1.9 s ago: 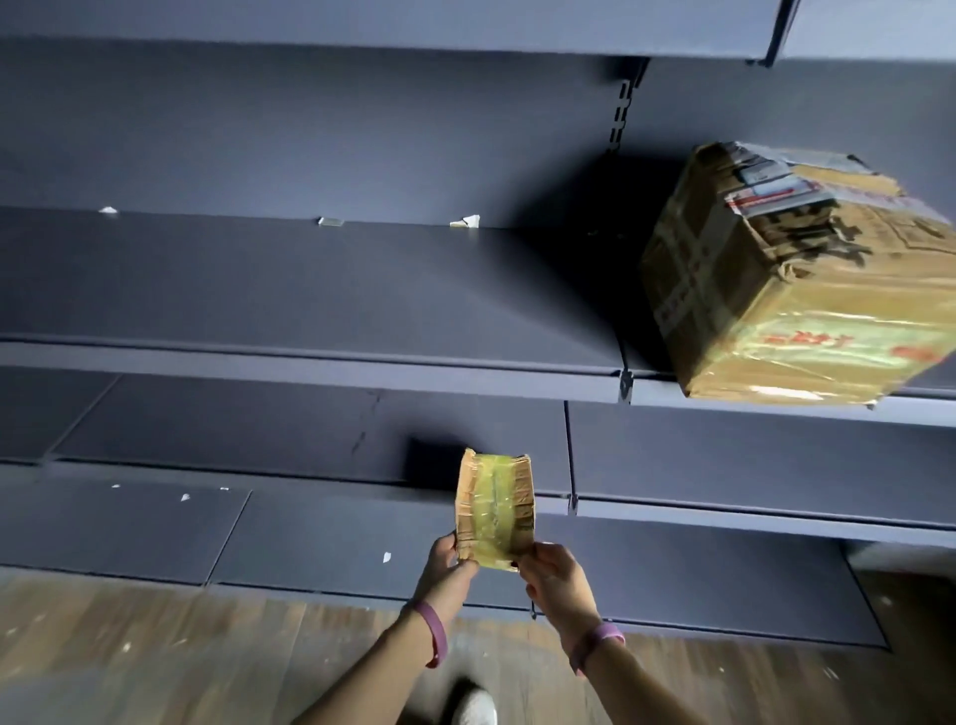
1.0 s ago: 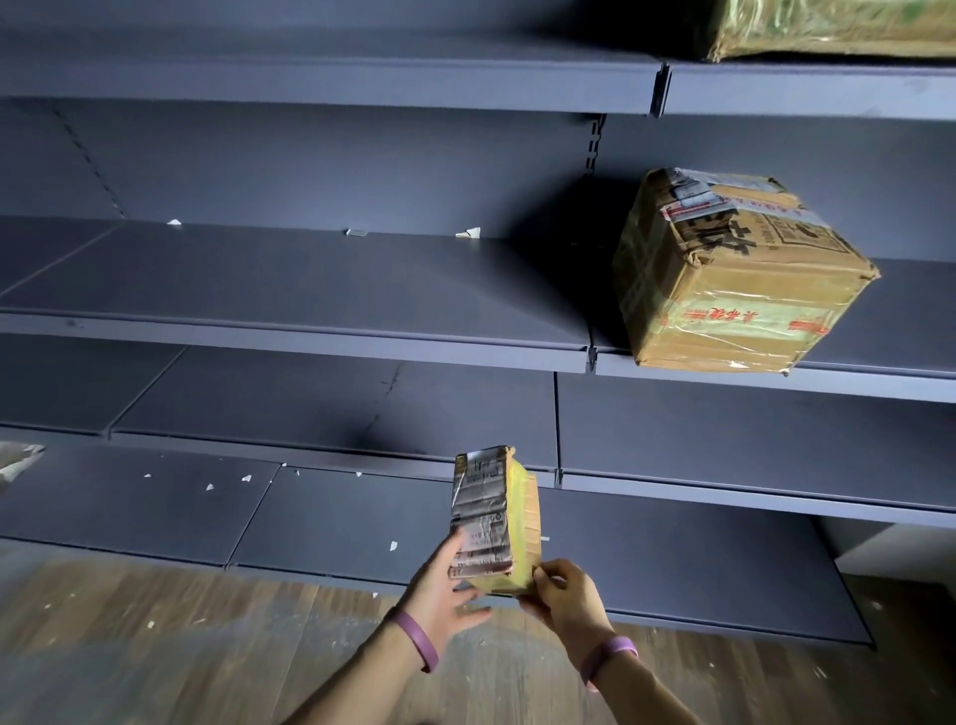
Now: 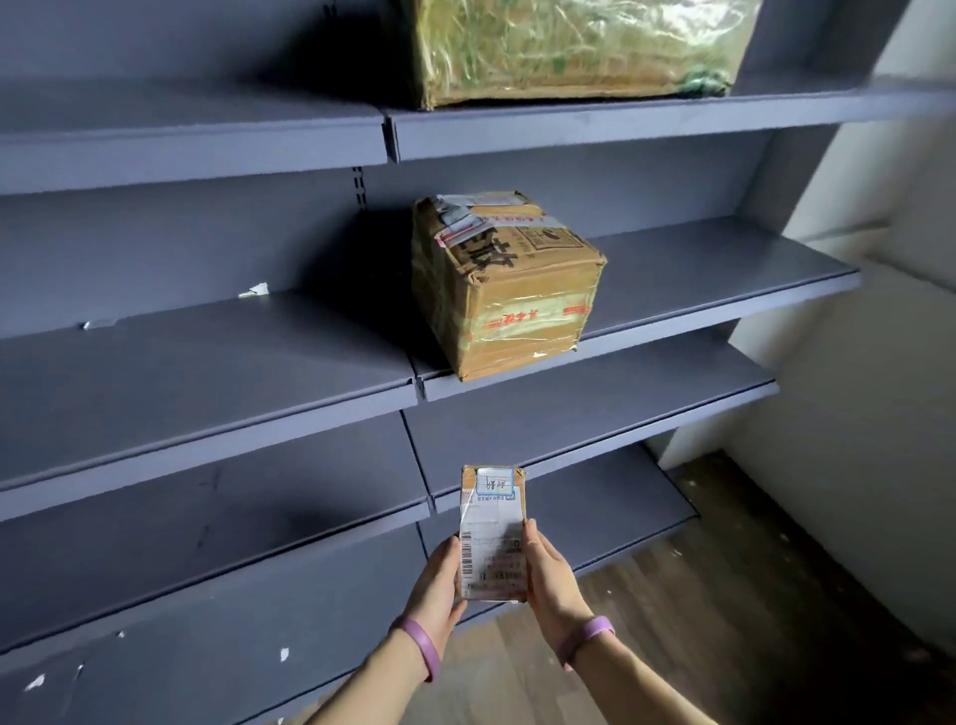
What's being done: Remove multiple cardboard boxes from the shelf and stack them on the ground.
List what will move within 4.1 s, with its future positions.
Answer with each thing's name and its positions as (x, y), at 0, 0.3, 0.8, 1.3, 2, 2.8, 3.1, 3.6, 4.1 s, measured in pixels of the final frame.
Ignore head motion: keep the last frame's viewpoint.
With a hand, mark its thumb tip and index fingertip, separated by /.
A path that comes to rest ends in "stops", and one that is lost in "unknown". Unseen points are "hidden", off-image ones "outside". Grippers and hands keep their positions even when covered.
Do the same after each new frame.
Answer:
small flat parcel with white label: (493, 534) (624, 537) outside outside outside outside outside outside outside
left hand: (458, 540)/(478, 542) (577, 529)/(599, 551) (904, 698)/outside outside outside outside outside outside outside
right hand: (524, 522)/(492, 523) (653, 541)/(617, 531) outside outside outside outside outside outside outside

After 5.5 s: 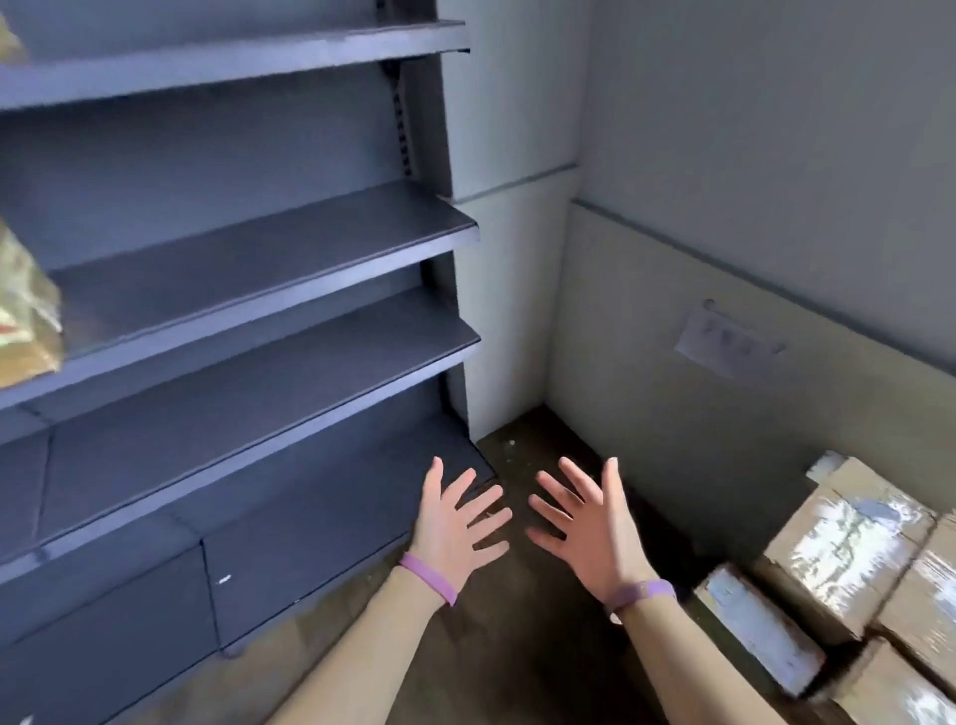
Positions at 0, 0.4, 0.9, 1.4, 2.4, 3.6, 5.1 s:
brown box with black characters and red-lettered tape: (25, 311) (25, 311) (25, 311) (25, 311) (31, 330) (460, 405) (881, 515)
left hand: (443, 457)/(480, 467) (107, 542)/(187, 524) outside outside outside (276, 339)/(348, 368) (827, 387)/(865, 449)
right hand: (603, 459)/(555, 458) (326, 463)/(292, 478) outside (41, 323)/(5, 354) outside (440, 415)/(428, 402) outside

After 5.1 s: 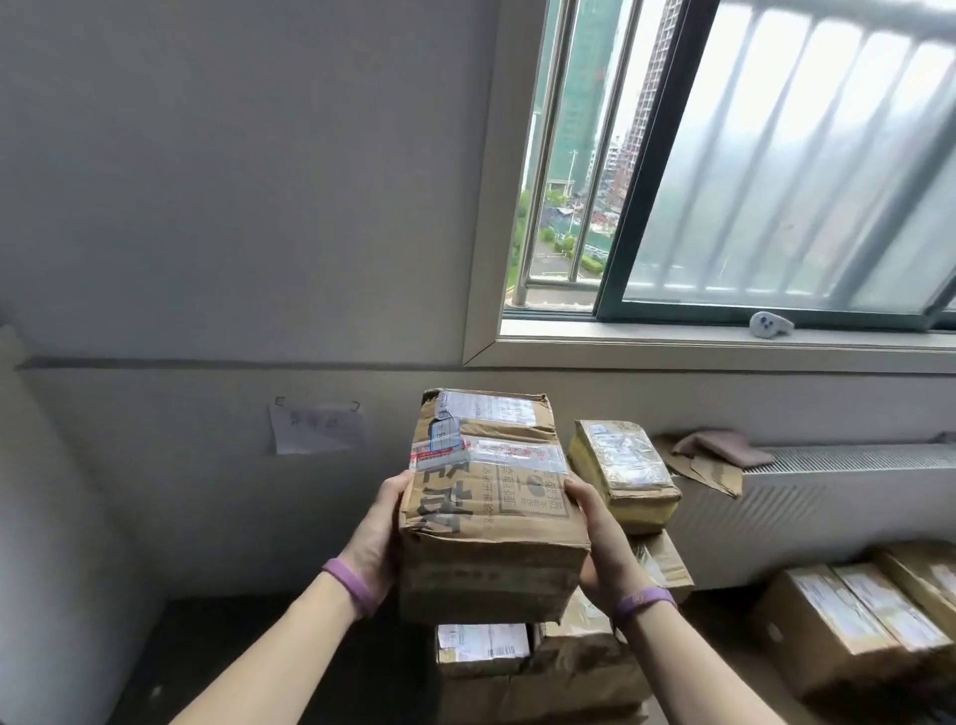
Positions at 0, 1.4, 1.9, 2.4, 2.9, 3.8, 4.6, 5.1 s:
brown box with black characters and red-lettered tape: (490, 501) (568, 391) (655, 390) (666, 395) (666, 407) (662, 408) (678, 396) hidden
left hand: (415, 462)/(460, 483) (512, 382)/(534, 397) (596, 380)/(616, 398) (620, 399)/(640, 408) (626, 400)/(614, 406) (618, 395)/(603, 403) (518, 340)/(510, 344) (151, 463)/(142, 467)
right hand: (556, 476)/(526, 468) (604, 387)/(584, 374) (692, 382)/(667, 378) (704, 388)/(679, 387) (703, 408)/(680, 408) (697, 402)/(682, 395) (591, 328)/(576, 312) (307, 398)/(274, 385)

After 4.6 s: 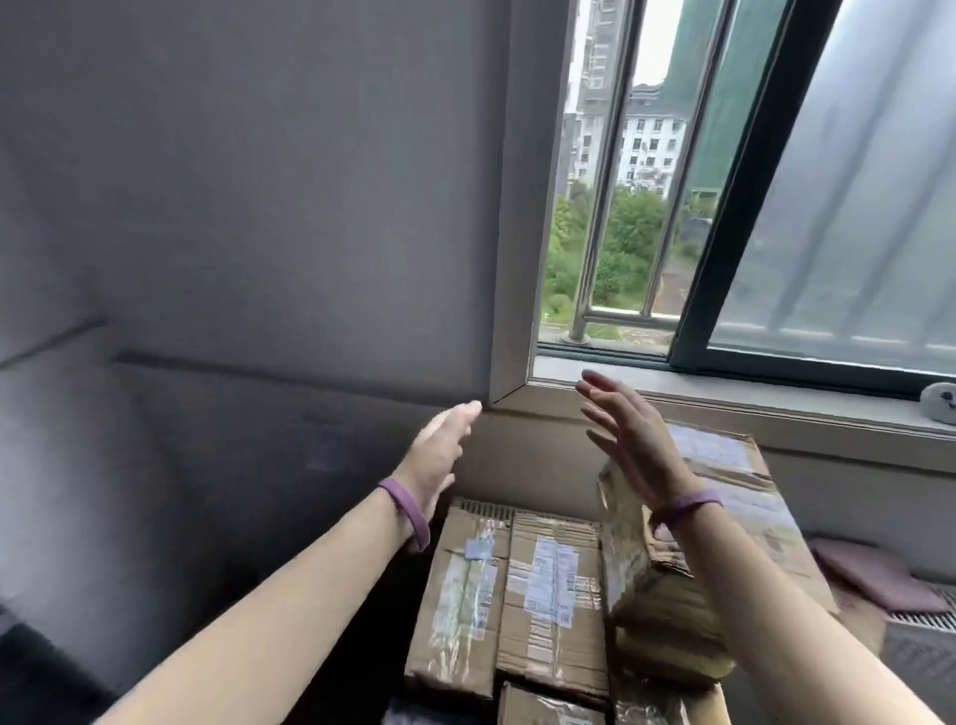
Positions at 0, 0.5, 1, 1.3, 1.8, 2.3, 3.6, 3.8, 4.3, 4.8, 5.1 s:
left hand: (476, 405)/(475, 407) outside unknown
right hand: (590, 397)/(575, 373) (108, 474)/(101, 447) unknown

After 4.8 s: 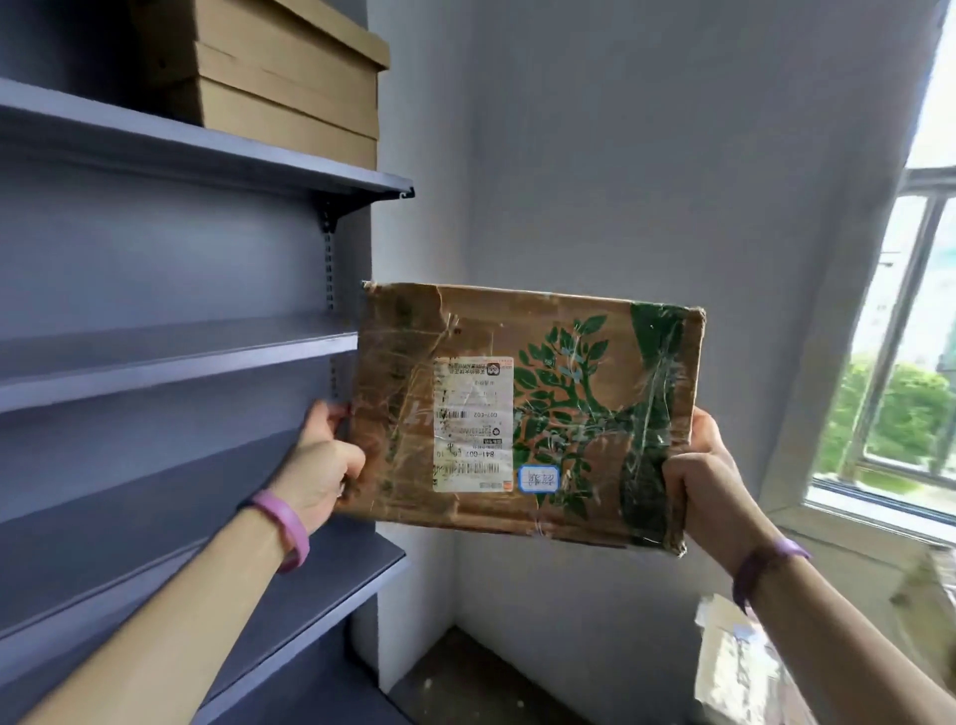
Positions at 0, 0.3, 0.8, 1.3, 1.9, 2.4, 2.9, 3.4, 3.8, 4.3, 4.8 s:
flat box with green tree print: (523, 416) (698, 445) (744, 461) (734, 476) (745, 509) (769, 569) (800, 653) (804, 680) (803, 683) (797, 676) (804, 674)
left hand: (361, 471)/(366, 420) (526, 474)/(536, 424) (582, 477)/(597, 438) (606, 482)/(620, 454) (643, 485)/(655, 454) (699, 504)/(727, 497) (784, 564)/(804, 571) (791, 586)/(817, 603) (797, 591)/(816, 605) (792, 587)/(814, 594) (776, 562)/(780, 549)
right hand: (666, 487)/(651, 424) (891, 557)/(853, 484) (919, 567)/(915, 500) (864, 560)/(886, 491) (840, 573)/(861, 534) (811, 652)/(863, 647) (768, 709)/outside outside outside outside outside

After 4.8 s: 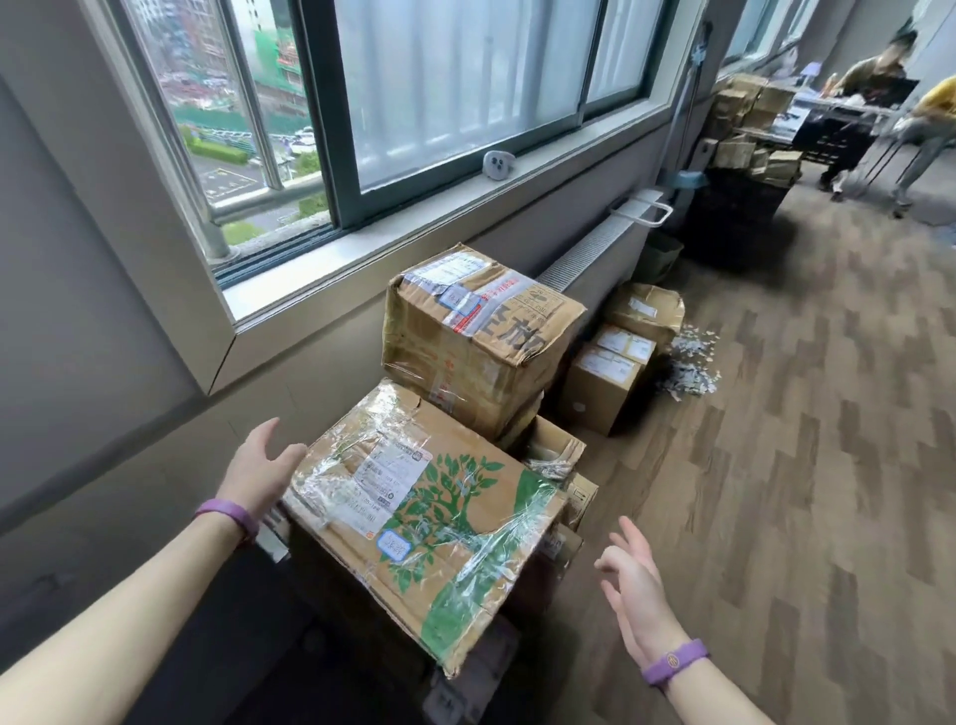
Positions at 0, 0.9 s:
left hand: (303, 447)/(279, 420) (293, 641)/(293, 632)
right hand: (595, 566)/(611, 517) (613, 462)/(595, 480)

